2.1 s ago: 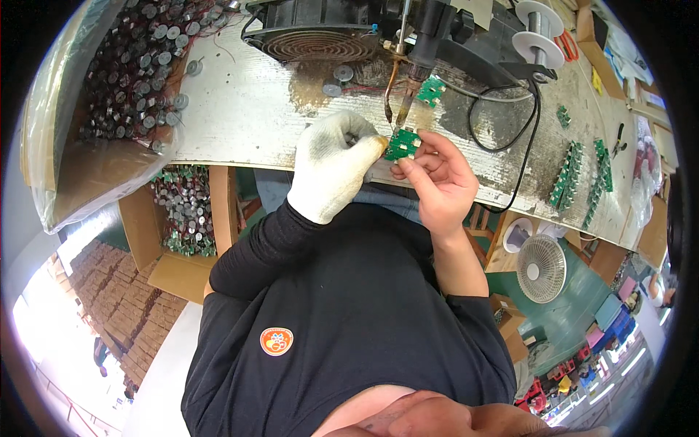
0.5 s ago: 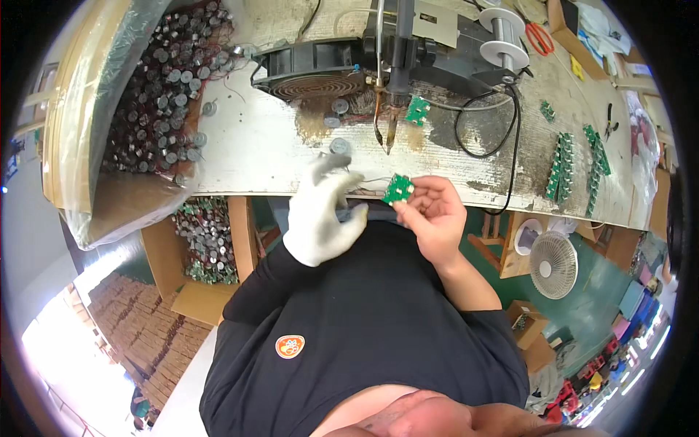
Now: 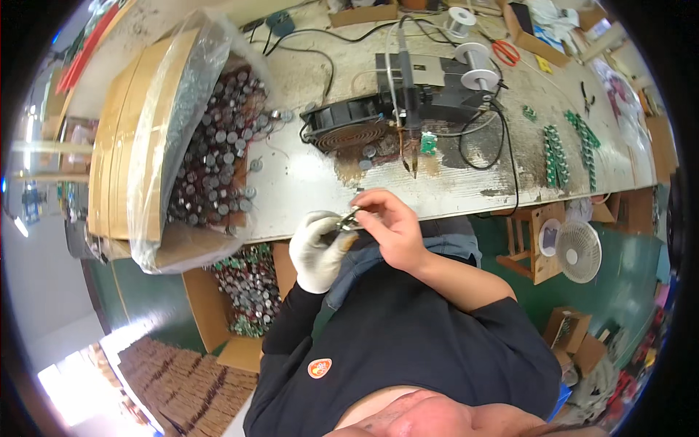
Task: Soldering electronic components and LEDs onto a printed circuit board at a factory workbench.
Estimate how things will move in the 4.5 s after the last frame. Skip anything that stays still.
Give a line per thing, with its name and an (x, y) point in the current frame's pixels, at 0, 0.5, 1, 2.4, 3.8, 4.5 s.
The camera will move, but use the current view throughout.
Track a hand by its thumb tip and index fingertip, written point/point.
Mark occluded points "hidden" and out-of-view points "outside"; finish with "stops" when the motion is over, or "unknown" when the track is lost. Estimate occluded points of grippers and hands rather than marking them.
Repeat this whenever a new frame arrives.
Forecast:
small green circuit board piece: (348, 220) (303, 213) (300, 191) (351, 254) hidden hidden
small green circuit board piece: (428, 143) (428, 143) (428, 143) (398, 233) hidden hidden
round silver component with wire leads: (361, 191) (349, 196) (338, 202) hidden hidden hidden
left hand: (356, 233)/(341, 222) (302, 221)/(308, 208) (291, 202)/(304, 183) (388, 248)/(384, 234) (219, 278)/(220, 278) (225, 227)/(215, 228)
right hand: (360, 217)/(359, 205) (315, 204)/(312, 208) (333, 238)/(338, 219) (414, 236)/(409, 219) (355, 284)/(351, 270) (363, 287)/(372, 279)

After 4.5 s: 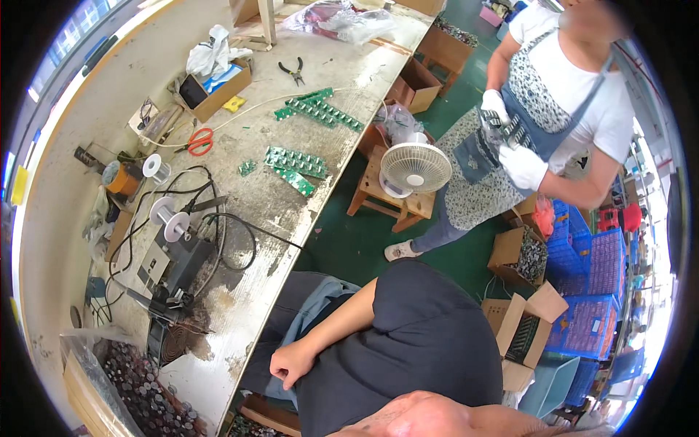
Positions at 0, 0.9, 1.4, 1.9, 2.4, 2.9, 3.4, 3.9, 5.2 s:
long green circuit board strip: (295, 163) (295, 163) (295, 163) (295, 163) (293, 180) (271, 259) (251, 255) (250, 257) (259, 323)
left hand: (206, 423)/(204, 428) (188, 388)/(182, 393) (195, 391)/(191, 395) (172, 369)/(166, 370) (160, 359)/(154, 356) (179, 379)/(175, 378) (210, 365)/(210, 359) (221, 357)/(217, 356) (227, 330)/(233, 327)
right hand: (288, 390)/(289, 379) (309, 356)/(316, 342) (305, 159)/(313, 142) (300, 149)/(303, 141) (298, 167)/(283, 179) (282, 262)/(259, 249) (263, 255)/(249, 249) (246, 266)/(229, 256) (251, 325)/(246, 316)

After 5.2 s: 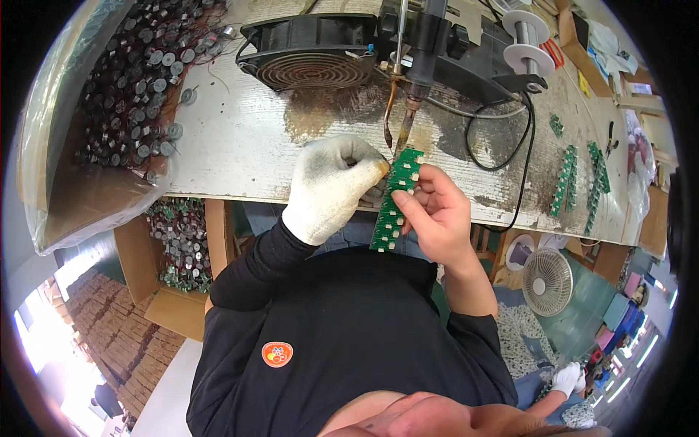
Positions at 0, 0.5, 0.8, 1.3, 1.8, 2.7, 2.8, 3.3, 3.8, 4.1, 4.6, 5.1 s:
long green circuit board strip: (396, 200) (395, 202) (394, 204) (392, 205) (391, 208) (443, 145) (443, 142) (419, 115) (406, 107) (410, 107) (406, 122) (394, 122)
left hand: (380, 164)/(383, 168) (379, 165)/(382, 169) (378, 168)/(378, 171) (377, 163)/(376, 166) (375, 166)/(375, 169) (211, 86)/(188, 70) (206, 79)/(178, 67) (187, 78)/(178, 66) (187, 68)/(182, 70) (193, 75)/(186, 77) (191, 79)/(186, 80) (293, 37)/(287, 31)
right hand: (397, 197)/(404, 181) (396, 199)/(401, 182) (395, 201)/(400, 184) (395, 203)/(399, 186) (393, 206)/(396, 187) (449, 136)/(443, 133) (447, 134)/(444, 130) (423, 120)/(435, 108) (415, 119)/(428, 106) (414, 118)/(426, 109) (409, 133)/(423, 124) (406, 130)/(409, 118)

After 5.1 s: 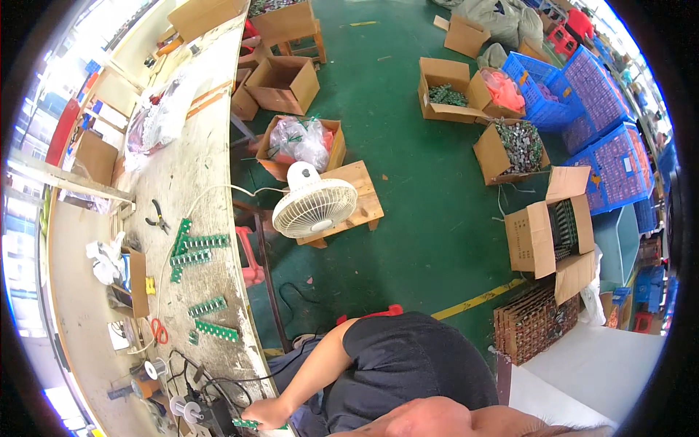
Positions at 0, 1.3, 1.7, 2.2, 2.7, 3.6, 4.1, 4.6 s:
long green circuit board strip: (260, 425) (267, 406) (260, 405) (251, 410) (280, 424) (272, 435) stops
right hand: (259, 427)/(254, 423) (267, 414)/(255, 403) (256, 412)/(250, 406) (250, 414)/(241, 406) (283, 423)/(267, 417) (290, 433)/(272, 428) outside (281, 426)/(263, 418)

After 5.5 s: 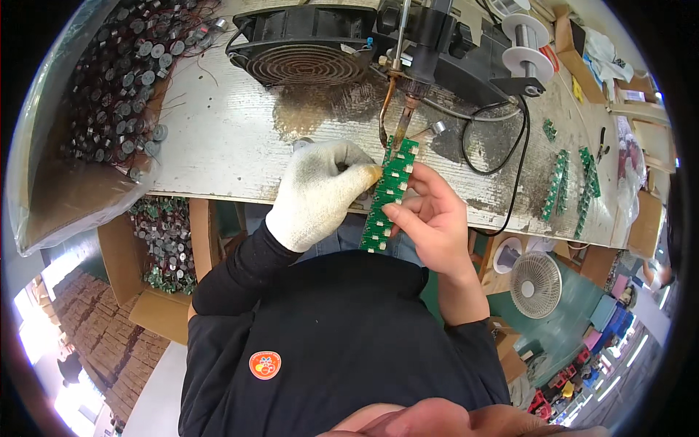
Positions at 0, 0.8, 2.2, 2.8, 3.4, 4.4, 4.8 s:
long green circuit board strip: (390, 196) (393, 188) (388, 195) (381, 195) (402, 174) (405, 174) (401, 179)
round silver component with wire leads: (303, 144) hidden (318, 135) stops
left hand: (373, 171)/(370, 175) (373, 161)/(376, 168) (370, 157)/(372, 164) (363, 156)/(365, 164) (210, 66)/(202, 55) (234, 45)/(212, 33) (211, 95)/(206, 91)
right hand: (391, 210)/(399, 163) (393, 203)/(401, 155) (391, 209)/(399, 162) (384, 208)/(392, 162) (407, 182)/(421, 142) (406, 187)/(423, 141) (402, 192)/(421, 144)

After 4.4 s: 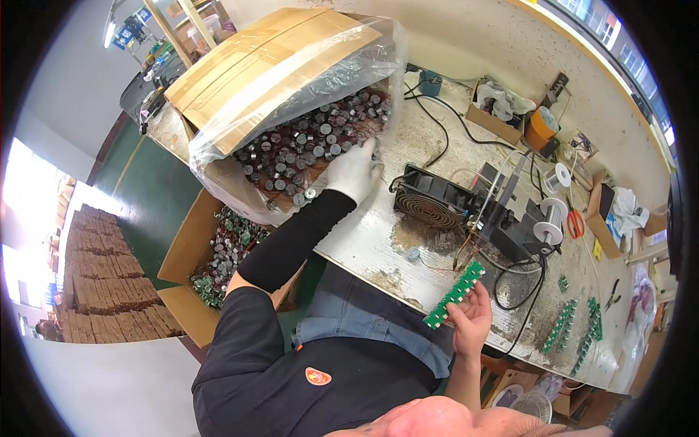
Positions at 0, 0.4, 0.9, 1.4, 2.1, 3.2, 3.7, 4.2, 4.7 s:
left hand: (381, 167)/(370, 149) (355, 192)/(352, 187) (373, 233)/(373, 225) (431, 288)/(429, 287) (438, 283)/(433, 280) (438, 283)/(436, 284) stops
right hand: (451, 306)/(471, 280) (448, 308)/(469, 281) (448, 313)/(472, 283) (441, 309)/(464, 279) (439, 310)/(462, 281) stops

